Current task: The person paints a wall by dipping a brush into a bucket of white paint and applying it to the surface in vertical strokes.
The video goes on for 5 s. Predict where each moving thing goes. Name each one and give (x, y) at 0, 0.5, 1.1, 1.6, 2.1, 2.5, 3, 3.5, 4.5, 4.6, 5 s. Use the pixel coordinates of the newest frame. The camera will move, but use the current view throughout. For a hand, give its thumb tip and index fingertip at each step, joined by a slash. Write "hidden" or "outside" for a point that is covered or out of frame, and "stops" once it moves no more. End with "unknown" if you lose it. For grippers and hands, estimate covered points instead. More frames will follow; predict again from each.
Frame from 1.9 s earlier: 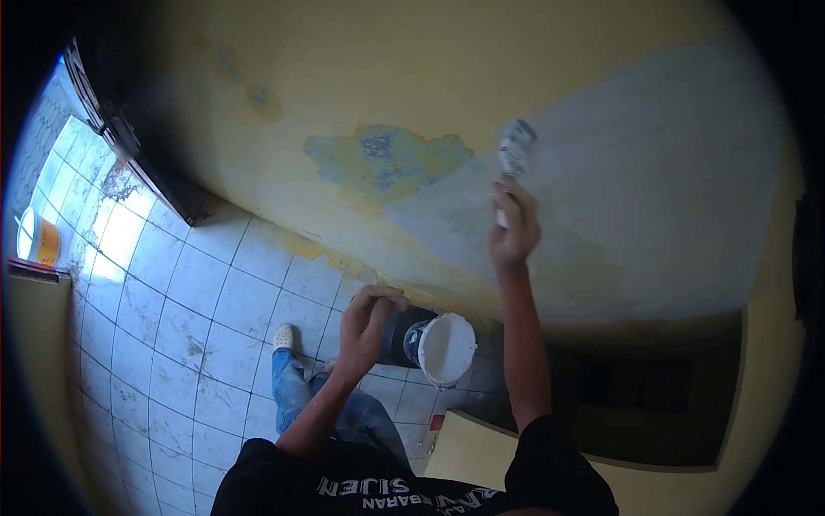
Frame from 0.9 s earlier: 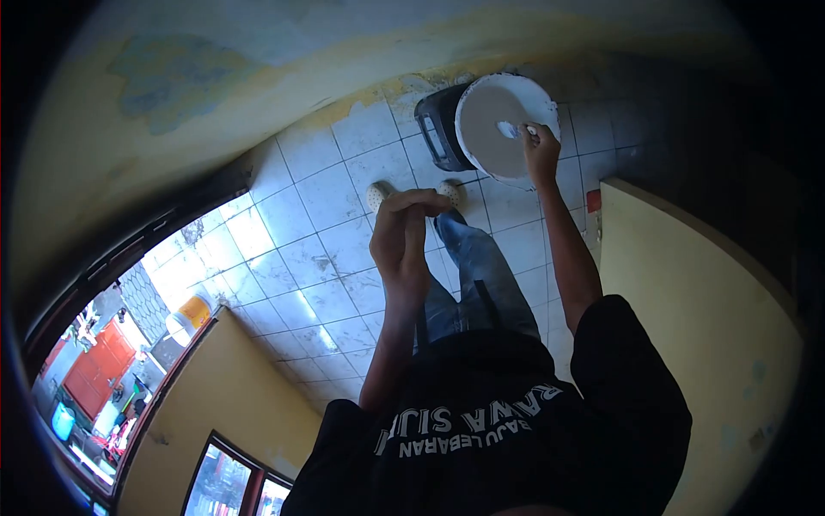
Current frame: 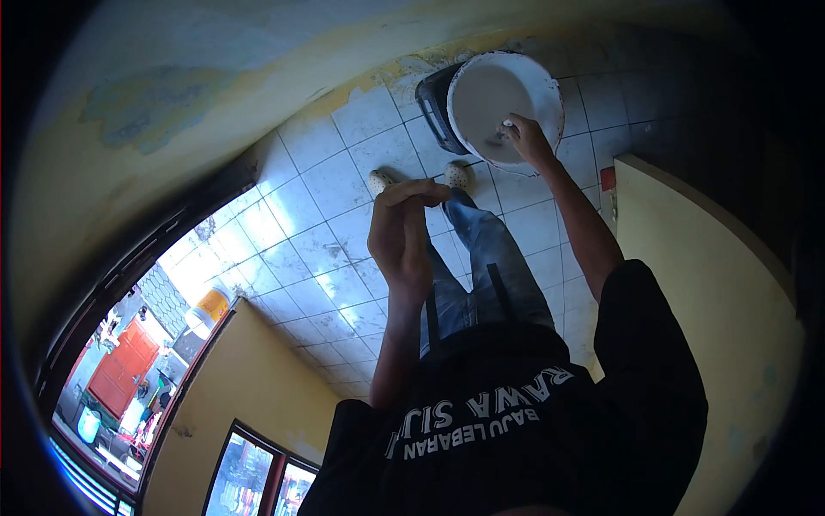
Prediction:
paintbrush with white handle: (503, 130) (524, 118) (535, 96) outside hidden hidden (64, 203) (134, 169) (95, 167) (64, 198) (184, 131)
left hand: (413, 200)/(425, 183) (391, 235)/(403, 218) (303, 293)/(309, 271) (177, 300)/(173, 286) (132, 307)/(126, 297) (121, 309)/(112, 300) (141, 305)/(134, 295) (172, 304)/(165, 294) (183, 305)/(176, 297) (181, 299)/(174, 291) (203, 270)/(196, 260)
right hand: (504, 125)/(504, 121) (530, 99)/(533, 107) (569, 84)/(559, 90) outside (40, 213)/(25, 242) unknown

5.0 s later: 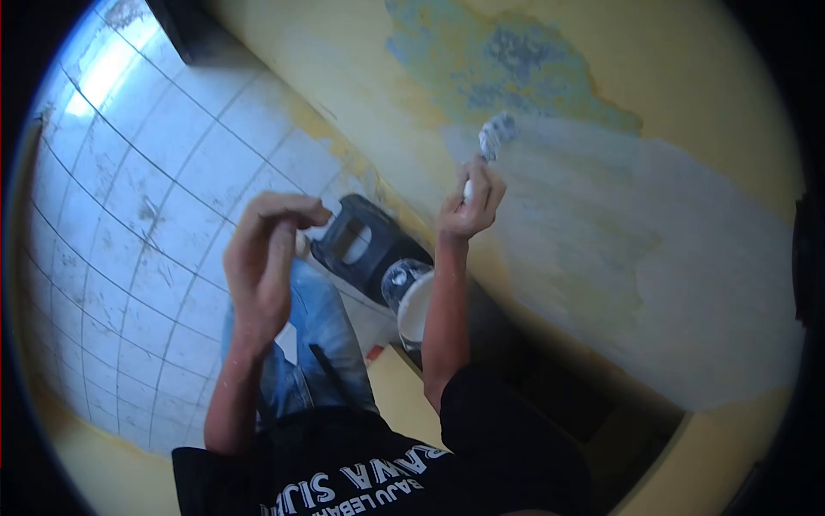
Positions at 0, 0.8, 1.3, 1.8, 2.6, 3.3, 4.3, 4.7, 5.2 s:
paintbrush with white handle: (487, 148) (429, 143) (496, 163) (404, 147) (683, 413) (496, 368) (482, 395) (484, 406) (492, 372)
left hand: (288, 224)/(313, 203) (292, 223)/(312, 209) (311, 225)/(330, 213) (308, 218)/(327, 206) (417, 386)/(443, 366) (545, 427)/(547, 412) (492, 462)/(494, 453) (496, 455)/(496, 451) (498, 390)/(499, 386)
right hand: (469, 168)/(471, 162) (435, 155)/(438, 149) (480, 189)/(485, 183) (410, 154)/(410, 149) (667, 438)/(670, 426) (509, 373)/(503, 366) (484, 402)/(483, 392) (491, 410)/(489, 401) (496, 374)/(498, 370)

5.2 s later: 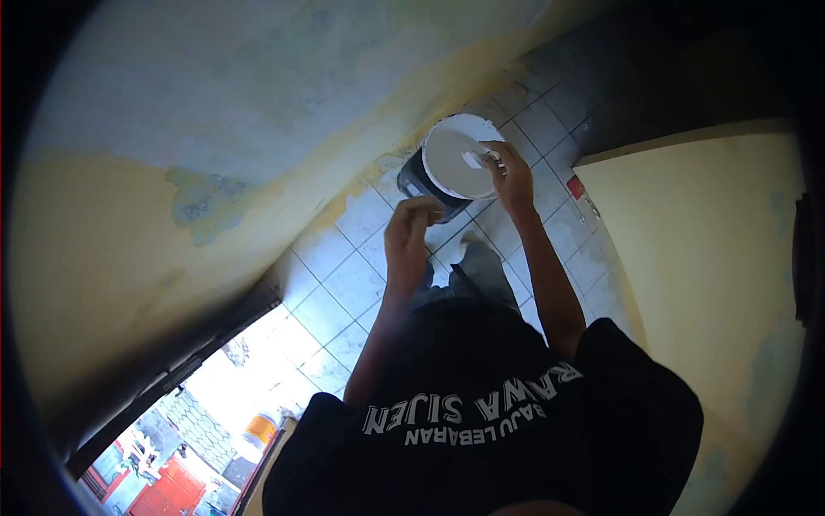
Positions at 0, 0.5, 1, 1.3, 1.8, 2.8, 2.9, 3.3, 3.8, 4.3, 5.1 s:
paintbrush with white handle: (482, 157) (455, 164) (474, 161) (487, 178) (472, 147) (396, 174) (342, 192) (298, 204) (291, 211) (290, 211) (299, 199)
left hand: (424, 211)/(433, 200) (396, 203)/(407, 197) (381, 191)/(389, 182) (387, 175)/(396, 166) (418, 195)/(422, 185) (173, 257)/(175, 245) (163, 262)/(166, 250) (218, 269)/(223, 259) (201, 287)/(206, 276) (209, 299)/(215, 288) (203, 297)/(209, 287)
right hand: (485, 153)/(487, 146) (457, 162)/(461, 159) (487, 152)/(489, 157) (499, 164)/(502, 174) (464, 153)/(470, 148) (415, 198)/(427, 196) (379, 208)/(368, 202) (318, 217)/(313, 211) (312, 220)/(306, 214) (315, 228)/(306, 219) (323, 209)/(315, 203)

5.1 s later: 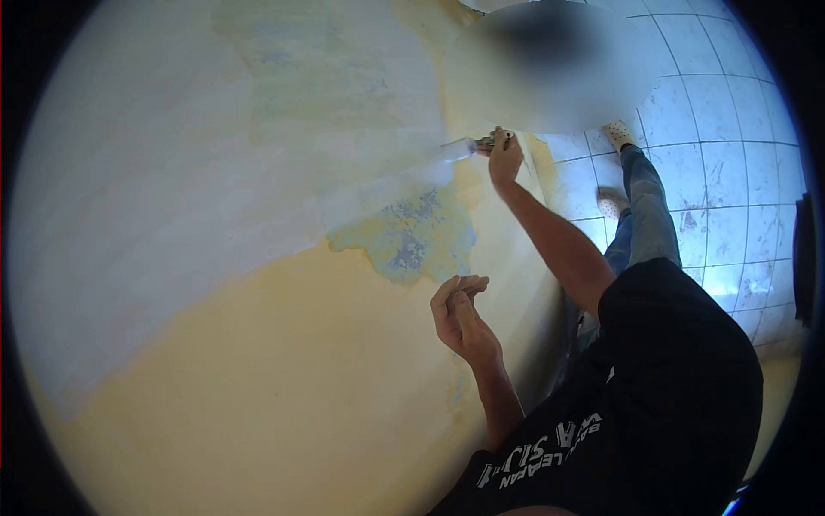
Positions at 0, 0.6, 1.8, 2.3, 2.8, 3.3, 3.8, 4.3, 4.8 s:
paintbrush with white handle: (474, 147) (453, 150) (432, 183) (475, 150) (437, 170) (403, 181) (456, 160) (361, 171) (581, 30)
left hand: (460, 295)/(455, 276) (454, 293)/(448, 273) (478, 328)/(473, 310) (491, 327)/(488, 309) (466, 316)/(461, 297) (450, 279)/(444, 258) (452, 174)/(445, 155) (439, 164)/(430, 148) (582, 385)/(573, 368)
right hand: (498, 127)/(490, 134) (493, 126)/(481, 135) (452, 161)/(444, 163) (490, 134)/(483, 138) (467, 150)/(459, 153) (449, 147)/(438, 155) (478, 143)/(471, 148) (402, 126)/(394, 139) (586, 29)/(601, 19)

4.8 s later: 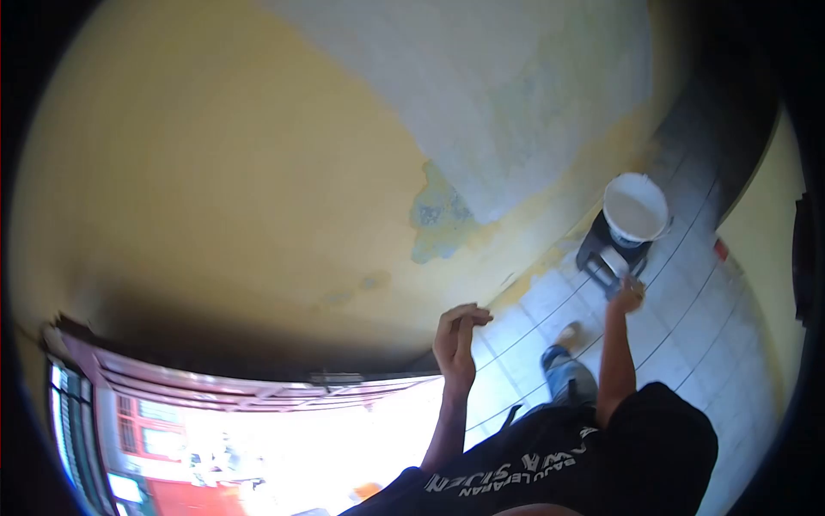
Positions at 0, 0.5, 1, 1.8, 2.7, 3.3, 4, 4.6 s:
paintbrush with white handle: (621, 272) (724, 347) (711, 232) (701, 193) (637, 199) (636, 198) (635, 211) (648, 208)
left hand: (467, 318)/(473, 307) (460, 425)/(467, 416) (569, 357)/(576, 342) (651, 187)/(652, 180) (620, 190)/(619, 183) (621, 194)/(619, 189) (619, 201)/(616, 194) (630, 196)/(625, 193)
right hand: (623, 275)/(636, 284) (718, 347)/(728, 361) (735, 255)/(725, 246) (725, 201)/(714, 200) (637, 196)/(637, 195) (633, 195)/(636, 195) (631, 204)/(632, 206) (640, 188)/(644, 191)

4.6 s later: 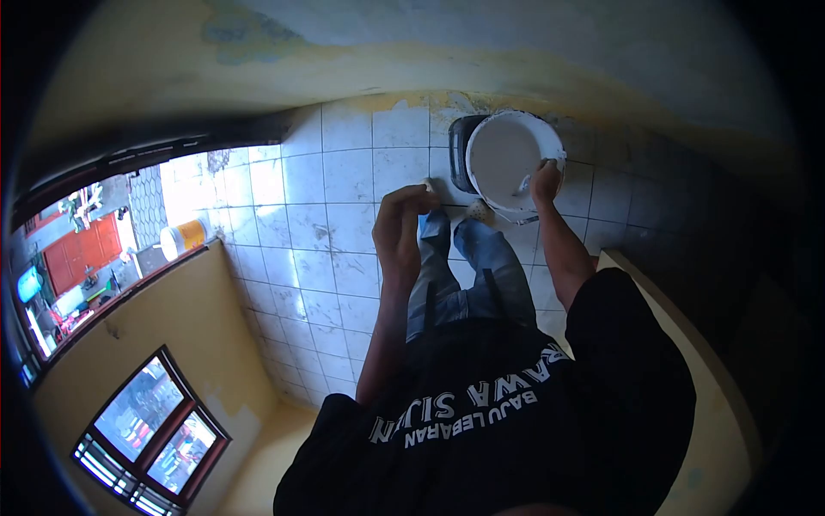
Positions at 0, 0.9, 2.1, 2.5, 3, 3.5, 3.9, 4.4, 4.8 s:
paintbrush with white handle: (530, 181) (540, 195) hidden hidden hidden hidden hidden hidden hidden
left hand: (414, 202)/(420, 188) (213, 290)/(216, 276) (91, 166)/(92, 158) (71, 127)/(71, 123) (84, 118)/(87, 114) (88, 113)/(89, 110) (74, 130)/(74, 127) (63, 144)/(64, 142) (65, 147)/(67, 143)
right hand: (545, 158)/(548, 162) (572, 224)/(555, 208) unknown

